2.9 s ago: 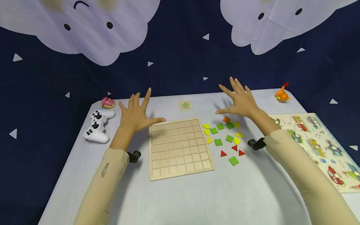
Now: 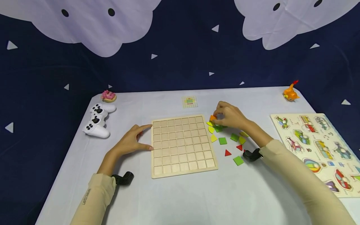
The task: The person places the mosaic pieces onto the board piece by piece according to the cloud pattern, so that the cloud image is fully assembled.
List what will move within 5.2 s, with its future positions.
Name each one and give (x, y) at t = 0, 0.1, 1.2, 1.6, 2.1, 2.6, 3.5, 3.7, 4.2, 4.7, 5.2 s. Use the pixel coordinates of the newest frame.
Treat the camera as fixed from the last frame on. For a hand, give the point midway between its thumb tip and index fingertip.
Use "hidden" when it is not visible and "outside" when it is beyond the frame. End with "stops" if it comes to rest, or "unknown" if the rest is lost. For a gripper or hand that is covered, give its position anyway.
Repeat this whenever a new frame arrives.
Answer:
orange square tile: (213, 118) (208, 119) (178, 127) stops
yellow quarter-circle tile: (210, 124) (210, 124) (210, 124) (210, 124) (210, 124) (210, 124) (211, 122) (211, 122) (210, 118) (191, 123) (176, 127)
right hand: (214, 120) (210, 121) (179, 128) (180, 128) (200, 123) (212, 124) (213, 121) (214, 122) (213, 121) (194, 124) (179, 128)

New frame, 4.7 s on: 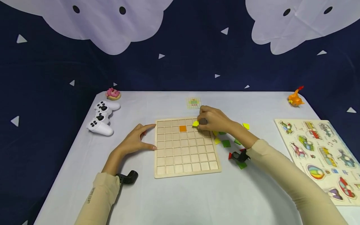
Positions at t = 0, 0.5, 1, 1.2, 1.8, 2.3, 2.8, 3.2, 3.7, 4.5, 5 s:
yellow quarter-circle tile: (196, 124) (181, 127) (176, 129) stops
yellow quarter-circle tile: (215, 133) (215, 133) (215, 133) (215, 133) (215, 133) (215, 133) (215, 132) (216, 132) (218, 129) (193, 132) (178, 134)
right hand: (199, 125) (183, 129) (178, 130) (177, 130) (198, 125) (216, 130) (216, 133) (218, 134) (221, 132) (195, 134) (180, 136)

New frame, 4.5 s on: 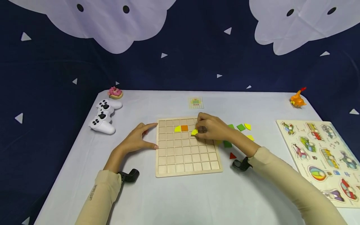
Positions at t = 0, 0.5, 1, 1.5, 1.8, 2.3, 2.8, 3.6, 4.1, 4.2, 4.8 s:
yellow quarter-circle tile: (195, 132) (179, 134) (170, 135) stops
yellow quarter-circle tile: (218, 142) (218, 142) (218, 142) (218, 142) (218, 142) (218, 142) (218, 142) (219, 138) (220, 138) (221, 137) (193, 140)
right hand: (197, 133) (181, 135) (172, 136) (171, 137) (177, 132) (204, 132) (221, 140) (221, 141) (224, 140) (224, 139) (196, 141)

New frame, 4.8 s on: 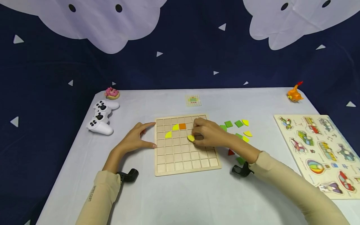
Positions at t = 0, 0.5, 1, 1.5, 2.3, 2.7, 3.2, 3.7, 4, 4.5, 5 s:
yellow quarter-circle tile: (191, 138) (170, 141) stops
yellow quarter-circle tile: (246, 122) (246, 122) (246, 122) (246, 122) (246, 122) (247, 123) (247, 122) (234, 119) (213, 122) (193, 124) (188, 125)
right hand: (194, 139) (174, 142) (171, 142) (185, 135) (247, 122) (251, 124) (249, 124) (236, 122) (214, 124) (196, 128) (191, 128)

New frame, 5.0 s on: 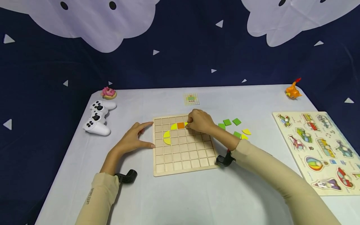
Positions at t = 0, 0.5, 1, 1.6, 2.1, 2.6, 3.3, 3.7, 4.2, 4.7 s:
yellow quarter-circle tile: (246, 132) (246, 132) (245, 132) (244, 131) (249, 128) (248, 127) (231, 124) (209, 126) (197, 129) (196, 130)
right hand: (189, 128) (200, 122) (239, 124) (248, 131) (252, 128) (250, 128) (232, 127) (210, 129) (197, 131) (196, 132)

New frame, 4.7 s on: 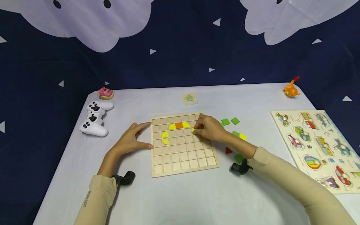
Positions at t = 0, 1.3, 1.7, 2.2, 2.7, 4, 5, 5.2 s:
yellow quarter-circle tile: (243, 137) (243, 137) (243, 138) (243, 137) (243, 135) (243, 134) (222, 131) (213, 133)
right hand: (194, 132) (246, 138) (247, 140) (248, 141) (246, 137) (246, 136) (224, 133) (215, 135)

